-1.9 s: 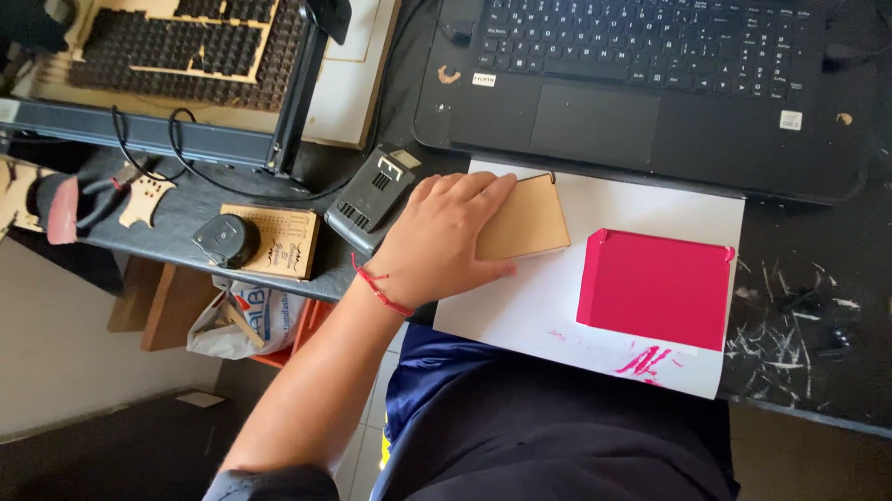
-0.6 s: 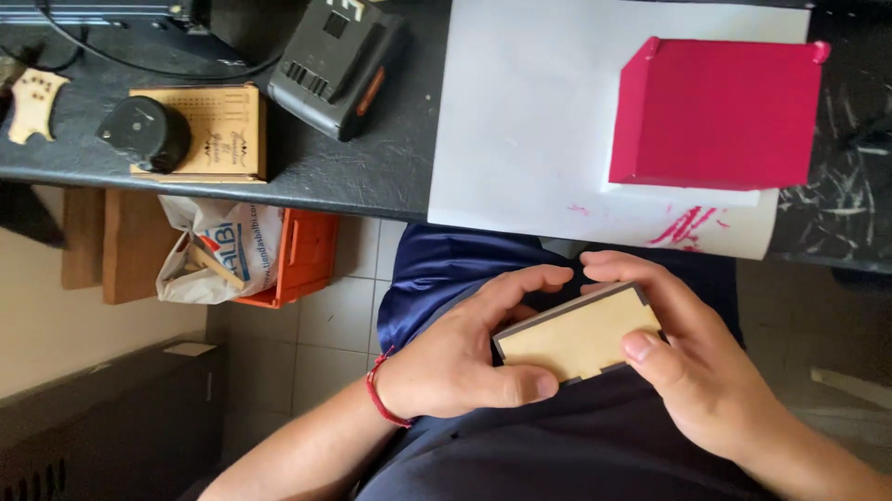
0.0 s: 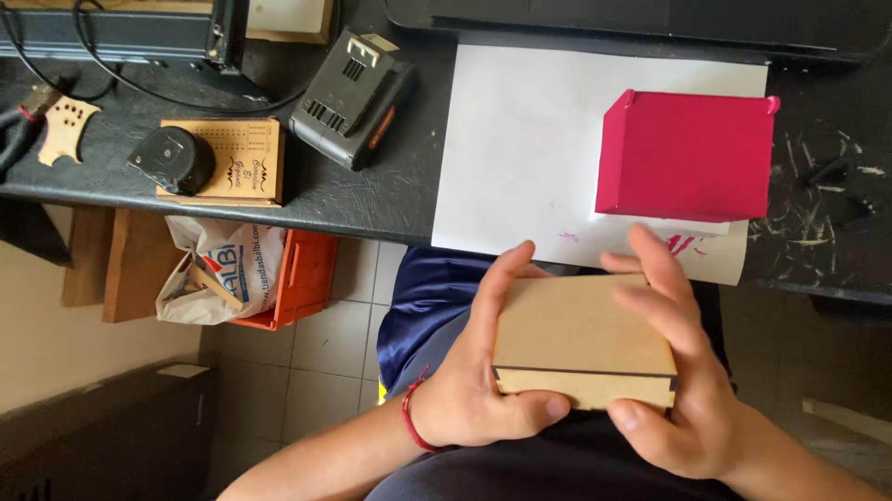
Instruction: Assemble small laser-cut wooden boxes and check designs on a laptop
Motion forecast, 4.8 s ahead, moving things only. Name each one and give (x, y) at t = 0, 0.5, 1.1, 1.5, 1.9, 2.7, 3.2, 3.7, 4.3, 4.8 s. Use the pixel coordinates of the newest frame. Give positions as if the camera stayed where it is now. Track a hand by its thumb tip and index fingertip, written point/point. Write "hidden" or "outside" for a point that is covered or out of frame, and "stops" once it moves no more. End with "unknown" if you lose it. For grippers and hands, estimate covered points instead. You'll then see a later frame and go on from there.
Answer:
unpainted wooden box with hinged lid: (583, 338) (611, 321) (588, 343) (577, 337) (599, 339) (571, 318) (568, 311) (599, 344) (585, 342) (620, 380)
left hand: (563, 408)/(528, 248) (584, 390)/(533, 218) (568, 405)/(576, 272) (509, 278)/(544, 290) (552, 370)/(577, 311) (490, 257)/(508, 270) (489, 234)/(494, 273) (548, 362)/(554, 325) (537, 389)/(554, 316) (570, 424)/(555, 276)
right hand: (630, 405)/(625, 304) (659, 386)/(679, 244) (584, 402)/(689, 259) (579, 413)/(633, 262) (586, 410)/(624, 257) (578, 409)/(607, 257) (580, 414)/(608, 260) (586, 415)/(608, 262) (584, 404)/(626, 269) (673, 431)/(697, 413)

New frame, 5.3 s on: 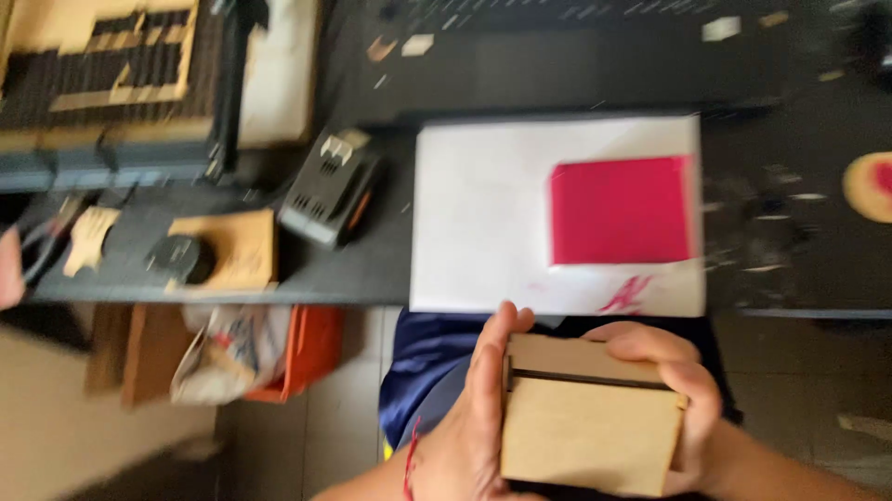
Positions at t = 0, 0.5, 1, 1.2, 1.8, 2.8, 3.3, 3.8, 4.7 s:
unpainted wooden box with hinged lid: (591, 417) (689, 372) (830, 347) (847, 351) outside (889, 229) (868, 171) (850, 119) (850, 119)
pink painted wooden box: (620, 210) (620, 210) (620, 210) (620, 210) (620, 210) (620, 210) (620, 210) (620, 210) (641, 213)
left hand: outside/(500, 321) (687, 433)/(619, 287) (887, 413)/(848, 234) (891, 419)/(861, 230) (731, 219)/(768, 173) (837, 20)/(819, 33) outside/(403, 4) (428, 87)/(424, 84) (608, 276)/(619, 153)
right hand: (637, 447)/(670, 376) (672, 435)/(769, 321) (768, 383)/(833, 261) (771, 376)/(836, 259) outside (879, 291)/outside unknown

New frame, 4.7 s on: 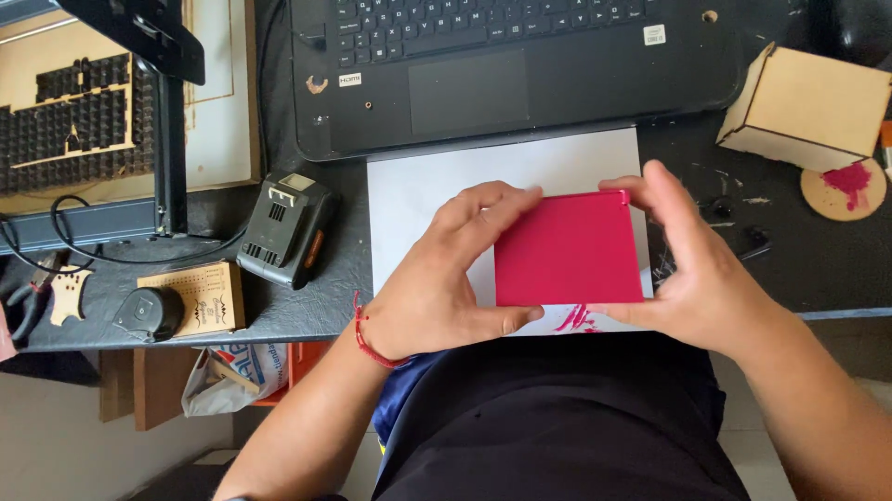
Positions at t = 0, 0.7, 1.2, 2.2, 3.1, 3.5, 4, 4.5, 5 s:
pink painted wooden box: (567, 249) (577, 255) (627, 280) (605, 242) (636, 272) (646, 282) (618, 282) (654, 276) (664, 284)
left hand: (536, 317)/(535, 194) (517, 253)/(564, 222) (552, 349)/(589, 261) (628, 327)/(626, 288) (641, 358)/(640, 335) (550, 330)/(542, 323) (598, 351)/(605, 364) (631, 449)/(642, 448) (625, 336)/(558, 213)
right hand: (600, 315)/(657, 163) (605, 325)/(666, 193) (658, 316)/(678, 220) (625, 312)/(712, 205) (643, 365)/(775, 198) (666, 376)/(814, 211) (607, 354)/(803, 267) (616, 337)/(844, 299) (778, 309)/(766, 267)

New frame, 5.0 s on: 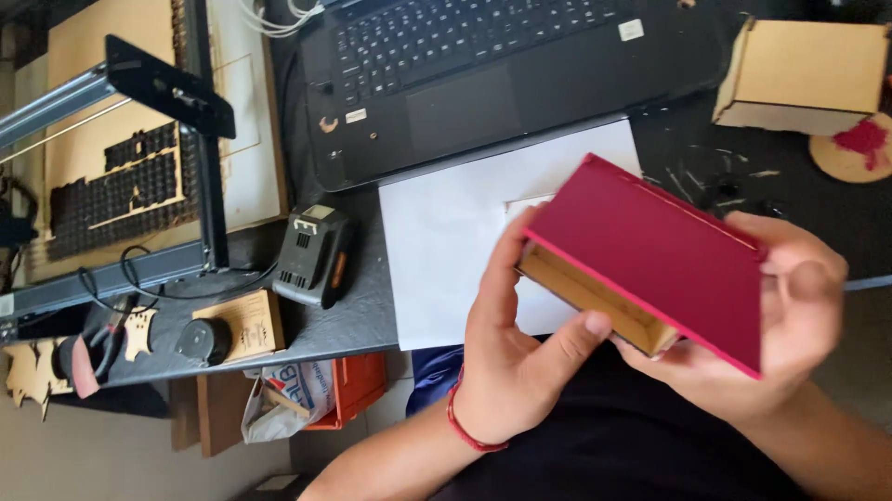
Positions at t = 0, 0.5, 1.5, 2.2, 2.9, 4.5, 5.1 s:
pink painted wooden box: (638, 267) (653, 272) (776, 390) (706, 414) outside (736, 174) (547, 261)
left hand: (597, 317)/(530, 212) (518, 282)/(540, 227) outside/(675, 244) (669, 473)/(652, 392) (486, 264)/(495, 224) (526, 316)/(538, 283) (495, 346)/(448, 216)
right hand: (758, 280)/(749, 240) (825, 267)/(753, 234) outside/(886, 290) (759, 470)/(717, 366) outside (744, 267)/(773, 116) (583, 327)/(530, 210)

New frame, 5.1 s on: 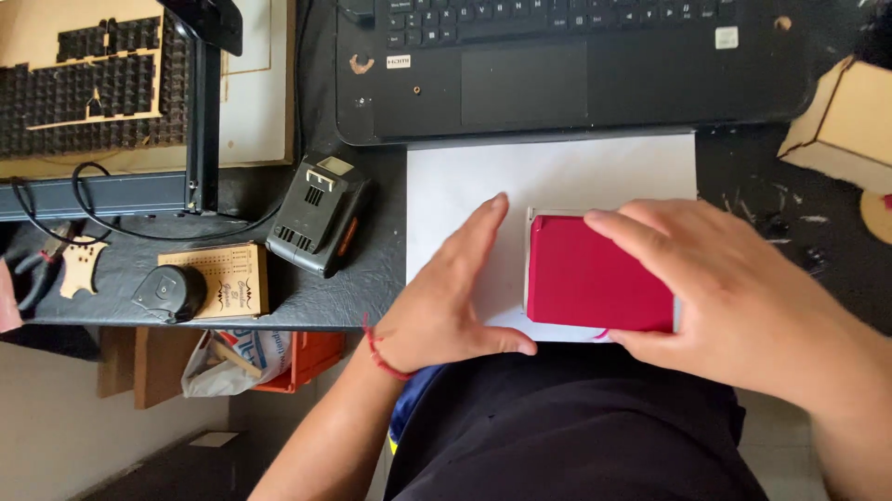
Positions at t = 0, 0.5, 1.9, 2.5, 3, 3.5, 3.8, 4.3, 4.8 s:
unpainted wooden box with hinged lid: (845, 122) (845, 122) (845, 122) (845, 122) (845, 122) (845, 122) (890, 144) (695, 263) (600, 264)
pink painted wooden box: (599, 273) (594, 272) outside hidden hidden hidden hidden hidden hidden
white painted wooden box: (530, 257) (678, 312) outside hidden hidden hidden hidden hidden hidden
left hand: (530, 354)/(502, 206) (556, 327)/(535, 184) unknown
right hand: (619, 346)/(597, 217) (623, 362)/(685, 206) outside unknown

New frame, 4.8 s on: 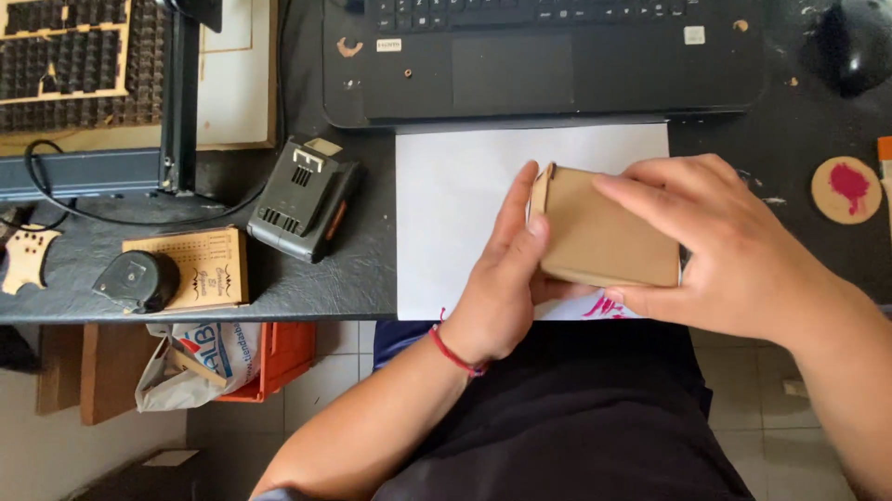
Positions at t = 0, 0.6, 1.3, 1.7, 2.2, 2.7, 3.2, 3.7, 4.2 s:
unpainted wooden box with hinged lid: (605, 230) (590, 242) (612, 346) (604, 343) (637, 317) (648, 348) (631, 333) (595, 280) (590, 268)
left hand: (539, 217)/(534, 168) (574, 286)/(529, 171) (608, 456)/(612, 278) (614, 364)/(605, 293) (685, 433)/(604, 365) (614, 464)/(598, 247) (595, 428)/(576, 258) (579, 377)/(541, 231) (587, 333)/(514, 209)
right hand: (615, 293)/(599, 184) (626, 305)/(649, 159) (602, 342)/(624, 259) (575, 338)/(673, 270) (700, 242)/(574, 247) (649, 436)/(684, 322) (671, 453)/(678, 295) (652, 376)/(664, 243) (681, 356)/(689, 271)

